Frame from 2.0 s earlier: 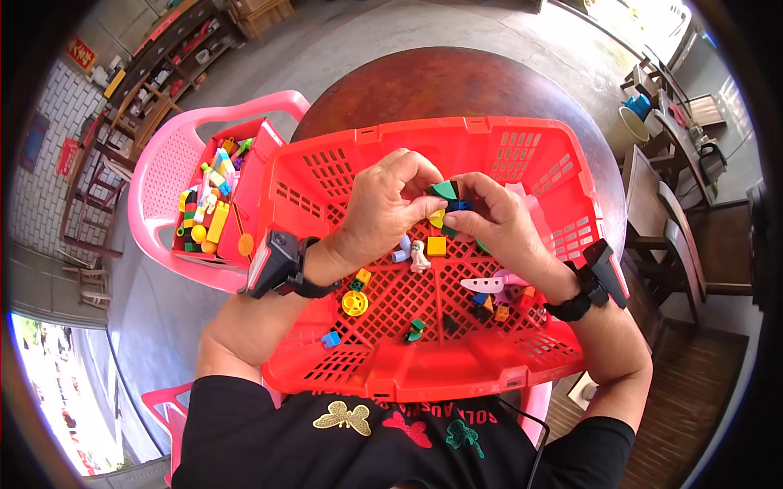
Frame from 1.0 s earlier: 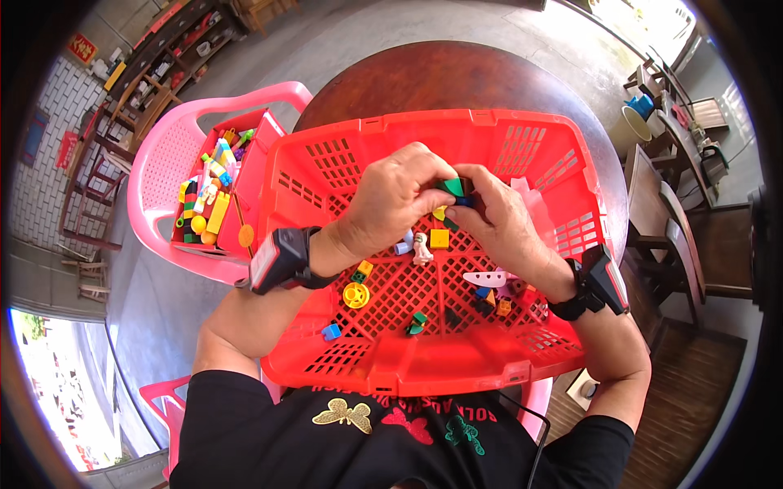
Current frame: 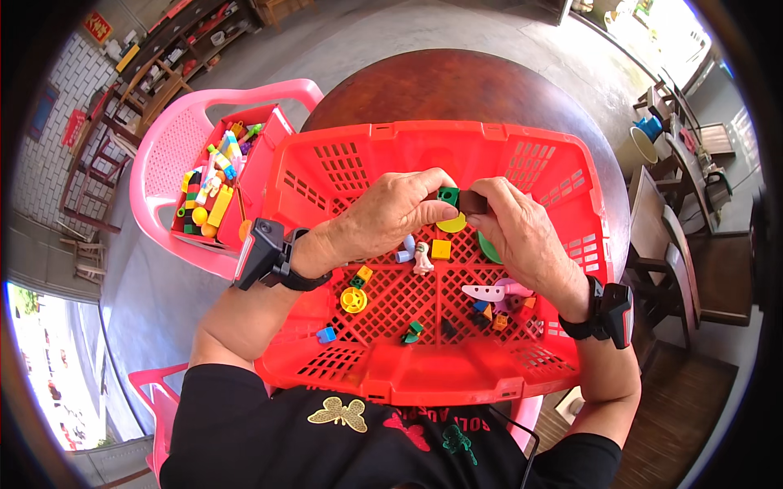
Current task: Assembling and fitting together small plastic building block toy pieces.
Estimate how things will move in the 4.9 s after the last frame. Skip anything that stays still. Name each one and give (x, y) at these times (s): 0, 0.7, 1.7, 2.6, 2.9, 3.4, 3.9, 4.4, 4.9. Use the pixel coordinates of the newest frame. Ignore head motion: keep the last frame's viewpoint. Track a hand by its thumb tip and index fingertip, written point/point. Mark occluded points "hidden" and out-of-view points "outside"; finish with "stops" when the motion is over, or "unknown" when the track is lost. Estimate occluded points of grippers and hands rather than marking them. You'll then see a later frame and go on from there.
green curved block piece: (448, 196) (460, 207) (472, 188) (483, 169) (493, 164) (532, 151) (526, 158) (525, 165) (513, 175)
blue and yellow block piece: (483, 309) (483, 309) (483, 309) hidden hidden (473, 167) (475, 158) (471, 144) (476, 155)
left hand: (460, 212)/(452, 197) (466, 225)/(462, 196) (469, 188)/(460, 197) (474, 304)/(487, 298) (464, 272)/(475, 260) (476, 193)/(468, 164) (469, 154)/(486, 145) (466, 143)/(476, 123) (475, 166)/(484, 134)
right hand: (472, 220)/(478, 198) (476, 232)/(482, 201) (478, 205)/(474, 204) (491, 184)/(477, 185) (499, 185)/(493, 181) (527, 167)/(522, 152) (521, 169)/(516, 158) (515, 175)/(515, 153) (498, 186)/(499, 166)

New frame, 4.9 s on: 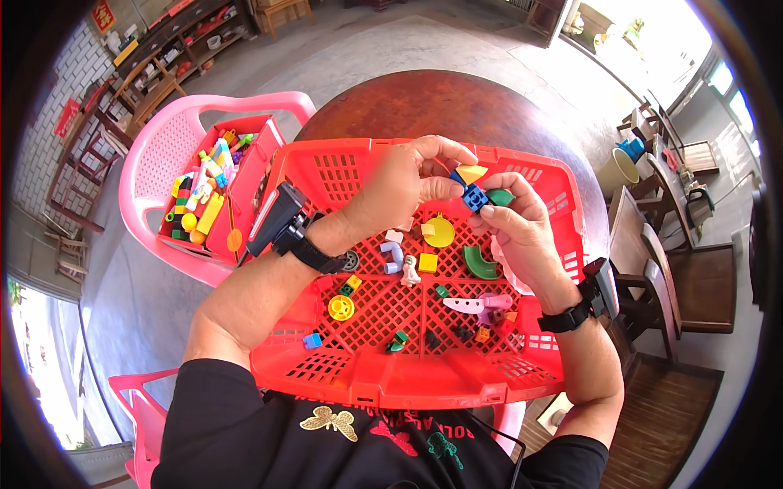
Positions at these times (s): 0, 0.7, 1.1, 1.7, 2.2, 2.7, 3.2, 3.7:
green curved block piece: (499, 197) (504, 206) (503, 204) (490, 182) (488, 194) (479, 186) (459, 159) (466, 168)
blue and yellow block piece: (466, 177) (474, 189) (474, 192) (458, 171) (460, 177) (454, 169) (423, 155) hidden
left hand: (465, 188)/(474, 158) (467, 202)/(470, 178) (468, 201)/(468, 176) (462, 187)/(465, 173) (461, 192)/(471, 187) (458, 185)/(469, 175) (442, 160)/(444, 147) (450, 165)/(451, 152)
right hand: (485, 206)/(486, 187) (480, 218)/(489, 199) (480, 216)/(491, 187) (496, 194)/(494, 171) (497, 201)/(487, 187) (511, 183)/(493, 178) (488, 246)/(489, 237) (502, 306)/(503, 296)

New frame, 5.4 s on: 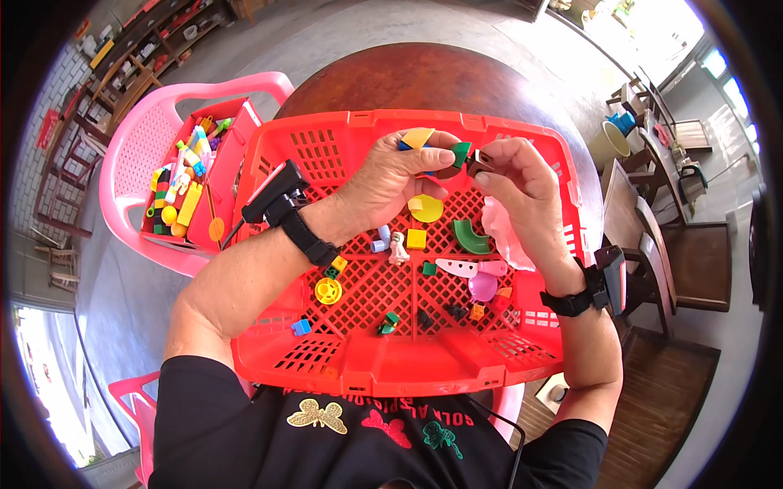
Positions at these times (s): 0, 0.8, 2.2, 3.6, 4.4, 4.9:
green curved block piece: (460, 153) (462, 164) (461, 181) (470, 168) (477, 162) (484, 158)
blue and yellow block piece: (415, 139) (417, 150) (428, 148) (432, 155) (443, 142) (447, 155)
brown square block: (478, 163) (480, 169) (480, 184) (489, 171) hidden hidden
left hand: (444, 155)/(453, 142) (449, 165)/(457, 153) (453, 169)/(459, 170) (421, 124)/(448, 149) (431, 139)/(435, 122) (444, 174)/(461, 125)
right hand: (483, 177)/(485, 155) (478, 180)/(488, 163) (464, 197)/(479, 181) (472, 187)/(477, 165) (476, 177)/(481, 165) (483, 171)/(486, 159)

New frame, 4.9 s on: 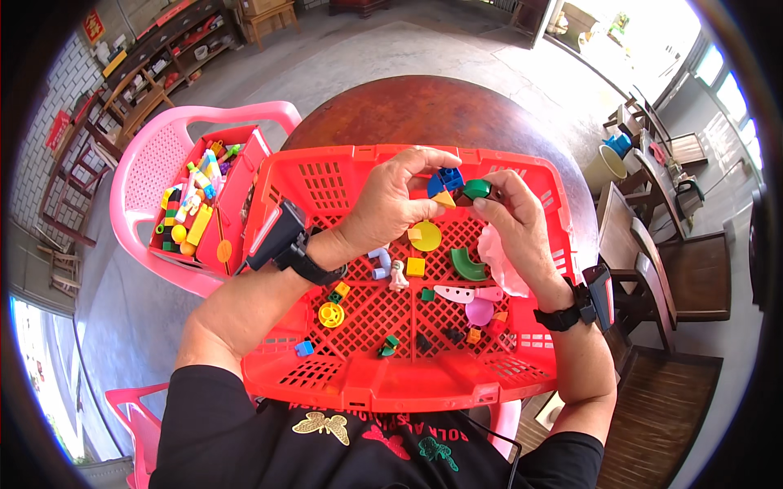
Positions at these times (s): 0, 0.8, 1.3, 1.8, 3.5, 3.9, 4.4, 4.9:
green curved block piece: (477, 189) (482, 185) (482, 187) (479, 188) (470, 192) (470, 199) (470, 201) (456, 223)
blue and yellow block piece: (443, 188) (440, 188) (445, 196) (445, 185) (436, 184) (435, 191) (437, 192) (424, 233)
brown square block: hidden (502, 186) (500, 190) (500, 190) (492, 194) (491, 202) (492, 204) (478, 216)
left hand: (440, 206)/(456, 160) (448, 210)/(455, 167) (445, 215)/(467, 176) (453, 220)/(465, 171) (447, 210)/(446, 194) (445, 214)/(440, 195) (451, 216)/(443, 198) (423, 158)/(474, 204)
right hand: (477, 202)/(479, 191) (484, 200)/(486, 179) (486, 198)/(484, 182) (482, 203)/(484, 183) (464, 210)/(481, 188) (465, 216)/(487, 198) (464, 215)/(481, 197) (458, 243)/(457, 208)

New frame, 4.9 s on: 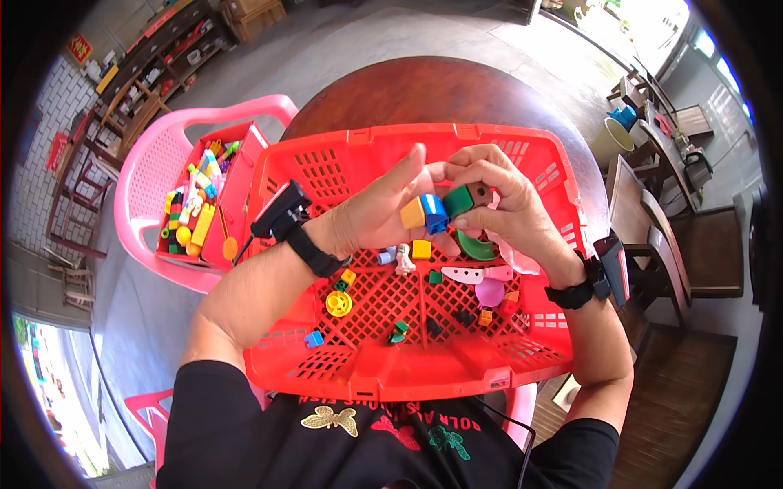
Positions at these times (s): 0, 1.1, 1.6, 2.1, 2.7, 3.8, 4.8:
green curved block piece: (458, 202) (439, 207) (443, 219) (447, 214) (448, 208) (447, 193) (477, 155)
blue and yellow block piece: (423, 214) (438, 235) (436, 245) (442, 241) (446, 237) (446, 224) (481, 181)
brown square block: (480, 193) (441, 188) hidden hidden (448, 187) (451, 175) (475, 140)
left hand: (415, 136)/(475, 181) (430, 158)/(466, 183) (439, 170)/(474, 201) (438, 167)/(471, 198) (429, 155)/(478, 182) (440, 152)/(475, 178) (415, 238)/(416, 229)
right hand: (460, 222)/(457, 186) (455, 228)/(446, 172) (450, 238)/(444, 186) (452, 237)/(442, 183) (461, 234)/(450, 175) (447, 223)/(450, 171) (483, 187)/(468, 140)

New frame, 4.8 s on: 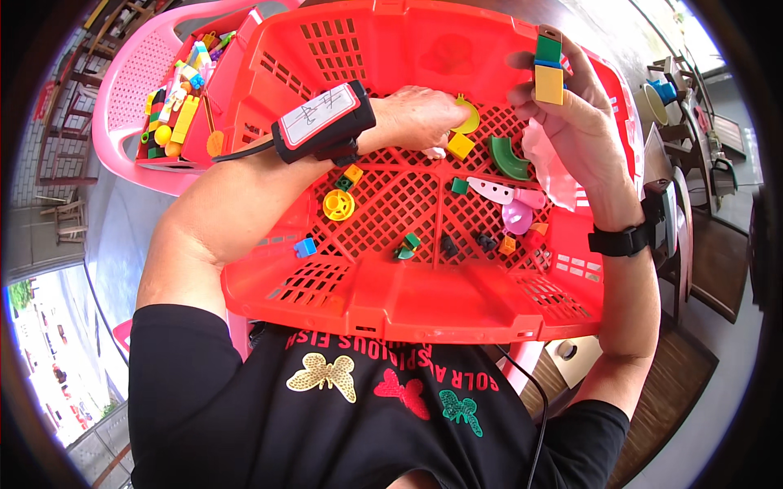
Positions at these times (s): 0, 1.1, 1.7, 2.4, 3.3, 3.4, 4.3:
green curved block piece: (548, 50) (548, 57) (519, 76) (514, 78) (510, 80) (510, 79) (501, 89)
blue and yellow block piece: (548, 81) (538, 88) (513, 110) (505, 111) (503, 113) (503, 112) (493, 122)
brown square block: (549, 33) (553, 39) (523, 54) (524, 61) (519, 62) (520, 61) (513, 70)
green and yellow block piece: (406, 247) (496, 56) (494, 27) (509, 32) (515, 32) (517, 33) (511, 46)
left hand: (441, 137)/(443, 127) (500, 67)/(493, 53) (486, 46)/(497, 28) (496, 55)/(503, 40) (490, 34)/(501, 32) (493, 36)/(502, 33) (489, 43)/(488, 41)
right hand: (554, 87)/(536, 33) (537, 90)/(549, 34) (518, 122)/(522, 37) (506, 121)/(519, 52) (515, 120)/(521, 46) (507, 119)/(522, 49) (503, 128)/(519, 58)

